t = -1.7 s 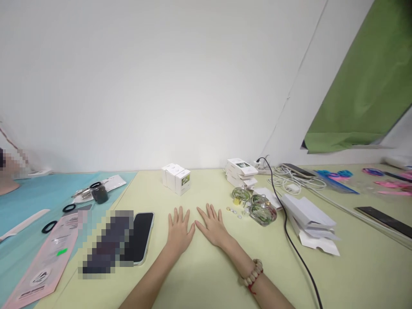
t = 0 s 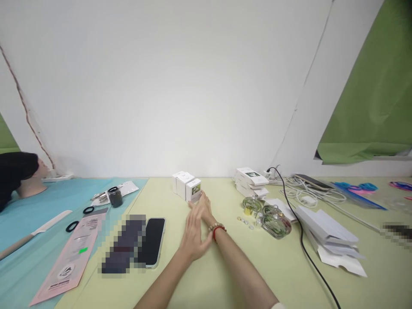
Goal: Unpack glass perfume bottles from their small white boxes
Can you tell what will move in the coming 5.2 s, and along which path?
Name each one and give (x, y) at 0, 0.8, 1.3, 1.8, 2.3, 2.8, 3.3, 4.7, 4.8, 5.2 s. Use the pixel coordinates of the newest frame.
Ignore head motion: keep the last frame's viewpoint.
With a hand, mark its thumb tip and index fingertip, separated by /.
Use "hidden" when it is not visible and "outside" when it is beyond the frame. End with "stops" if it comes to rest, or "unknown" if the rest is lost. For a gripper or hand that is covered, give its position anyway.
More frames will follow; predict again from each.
small white perfume box: (193, 190) (195, 193) (195, 193) (195, 192) (195, 192) (195, 193) (197, 203) (198, 219) stops
left hand: (209, 234)/(204, 210) (213, 247)/(221, 227) (210, 243)/(216, 225) (214, 244)/(223, 237) (208, 240)/(219, 232) (208, 238)/(217, 227) (199, 224)/(192, 207) (206, 225)/(195, 207) (205, 224)/(195, 207) (202, 222)/(197, 207)
right hand: (191, 201)/(202, 190) (191, 204)/(205, 194) (191, 205)/(204, 194) (191, 205)/(204, 194) (191, 205)/(204, 195) (192, 207)/(204, 196) (195, 218)/(203, 206) (199, 224)/(196, 212) (200, 224)/(197, 212) (202, 223)/(200, 211)

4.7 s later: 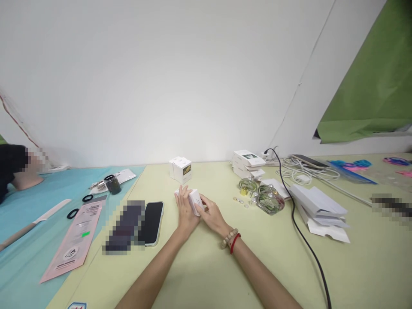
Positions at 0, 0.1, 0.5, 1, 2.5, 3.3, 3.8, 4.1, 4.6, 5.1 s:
small white perfume box: (194, 201) (194, 201) (194, 200) (194, 200) (191, 192) (189, 193) (190, 192) (191, 192) (190, 198) (191, 201)
left hand: (203, 206)/(191, 191) (202, 205)/(191, 190) (199, 204)/(194, 190) (200, 204)/(192, 190) (193, 200)/(183, 186) (194, 200)/(182, 186) (194, 200)/(182, 185) (194, 201)/(182, 185) (193, 202)/(188, 189) (197, 207)/(198, 192)
right hand: (196, 206)/(193, 194) (196, 206)/(194, 195) (199, 205)/(197, 194) (195, 207)/(197, 192) (194, 207)/(193, 194) (194, 206)/(189, 199) (202, 199)/(197, 202) (198, 204)/(193, 195) (201, 206)/(194, 194) (209, 208)/(200, 197)

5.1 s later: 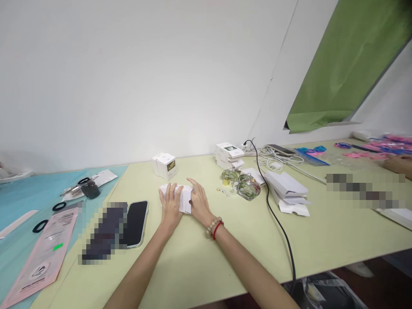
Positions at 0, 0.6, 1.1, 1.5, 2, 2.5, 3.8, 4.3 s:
small white perfume box: (175, 197) (172, 196) (166, 193) stops
white cardboard insert: (187, 200) (184, 199) (183, 195) (185, 194) (184, 195) (186, 194) (192, 182) (195, 184)
glass perfume bottle: hidden hidden hidden hidden hidden (199, 188) (201, 184) (183, 197)
silver perfume bottle cap: hidden hidden hidden hidden hidden (201, 181) (204, 179) (186, 190)
left hand: (182, 201)/(182, 187) (181, 199)/(178, 186) (175, 198)/(174, 183) (172, 198)/(172, 183) (172, 197)/(171, 183) (166, 200)/(169, 182) (188, 205)/(186, 188) (191, 202)/(178, 186)
right hand: (193, 201)/(183, 191) (190, 198)/(185, 191) (191, 195)/(185, 186) (192, 194)/(188, 182) (192, 194)/(188, 183) (198, 184)/(195, 181) (203, 183)/(201, 176) (186, 196)/(183, 188)

